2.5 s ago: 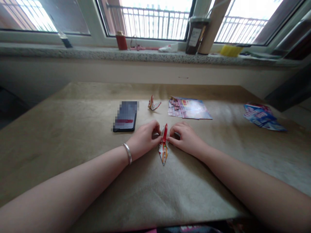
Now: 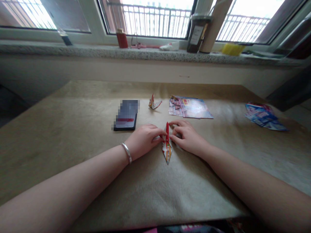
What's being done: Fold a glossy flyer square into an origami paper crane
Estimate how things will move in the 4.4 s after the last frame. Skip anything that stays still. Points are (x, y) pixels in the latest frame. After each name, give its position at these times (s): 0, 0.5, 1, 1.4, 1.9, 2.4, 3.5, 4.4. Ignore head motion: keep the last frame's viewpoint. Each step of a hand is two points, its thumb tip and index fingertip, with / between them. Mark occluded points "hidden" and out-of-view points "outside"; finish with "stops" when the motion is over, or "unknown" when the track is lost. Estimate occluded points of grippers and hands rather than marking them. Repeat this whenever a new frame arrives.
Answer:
left hand: (163, 138)/(167, 138) (165, 139)/(167, 138) (165, 140)/(165, 138) (159, 143)/(169, 140) (159, 143)/(168, 141) (160, 142)/(167, 141) (163, 145)/(168, 135) (166, 142)/(166, 141)
right hand: (171, 136)/(173, 140) (171, 136)/(171, 133) (169, 138)/(166, 137) (171, 140)/(169, 140) (173, 140)/(171, 141) (176, 140)/(172, 142) (170, 142)/(171, 141) (168, 144)/(169, 140)

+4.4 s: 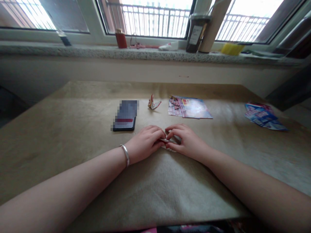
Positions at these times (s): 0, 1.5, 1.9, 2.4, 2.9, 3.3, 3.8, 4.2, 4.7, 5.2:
right hand: (167, 145)/(167, 141) (171, 140)/(170, 140) (171, 144)/(169, 140) (172, 141)/(169, 138) (172, 141)/(170, 141) (171, 140)/(171, 141) (174, 145)/(170, 143) (176, 141)/(169, 143) (172, 142)/(168, 140) (172, 143)/(169, 141)

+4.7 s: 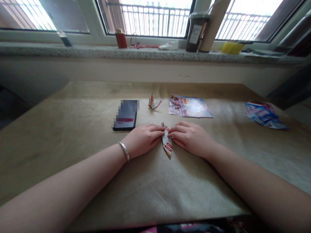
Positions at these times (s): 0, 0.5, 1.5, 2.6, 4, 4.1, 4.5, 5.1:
red, white and orange folded flyer paper: (167, 140) (167, 140) (166, 135) (165, 133) stops
left hand: (162, 138)/(167, 136) (159, 138)/(164, 138) (162, 143)/(165, 139) (162, 137)/(161, 139) (162, 138)/(162, 137) stops

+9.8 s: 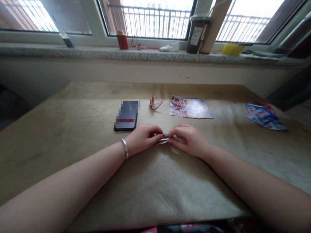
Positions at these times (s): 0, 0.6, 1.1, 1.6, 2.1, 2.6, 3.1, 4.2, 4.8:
red, white and orange folded flyer paper: (164, 138) (165, 140) (166, 138) (165, 138) (167, 138) (166, 138) (165, 137) (163, 136) (166, 131)
left hand: (162, 137)/(162, 138) (161, 137)/(165, 137) (163, 137)/(167, 136) (163, 142)/(167, 137) (163, 142)/(167, 139) (164, 142)/(167, 139) (165, 144)/(167, 136) (165, 136)/(165, 140) (166, 138)/(166, 137)
right hand: (169, 142)/(169, 140) (170, 137)/(172, 138) (172, 135)/(172, 135) (171, 136)/(172, 137) (172, 139)/(172, 141) (172, 141)/(171, 139) (173, 138)/(171, 137) (166, 144)/(168, 145) (169, 138)/(173, 141)

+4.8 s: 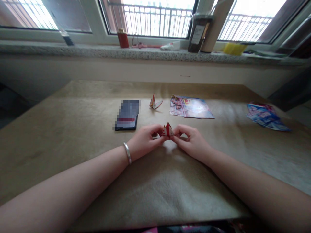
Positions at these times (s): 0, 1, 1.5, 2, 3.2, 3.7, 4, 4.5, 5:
red, white and orange folded flyer paper: (168, 131) (169, 132) (168, 131) (167, 136) (165, 140) (167, 142) (166, 147) (164, 150) (164, 151)
left hand: (169, 138)/(168, 138) (169, 140)/(168, 139) (167, 137)/(166, 139) (164, 133)/(168, 136) (169, 141)/(167, 142) (170, 144)/(168, 146) (168, 147)/(167, 149) (168, 150)/(165, 154) (169, 150)/(165, 153)
right hand: (171, 138)/(175, 141) (171, 138)/(175, 140) (171, 140)/(174, 142) (168, 143)/(166, 143) (173, 137)/(170, 133) (171, 142)/(170, 138) (169, 144)/(170, 141) (169, 148)/(171, 145) (172, 147)/(170, 144)

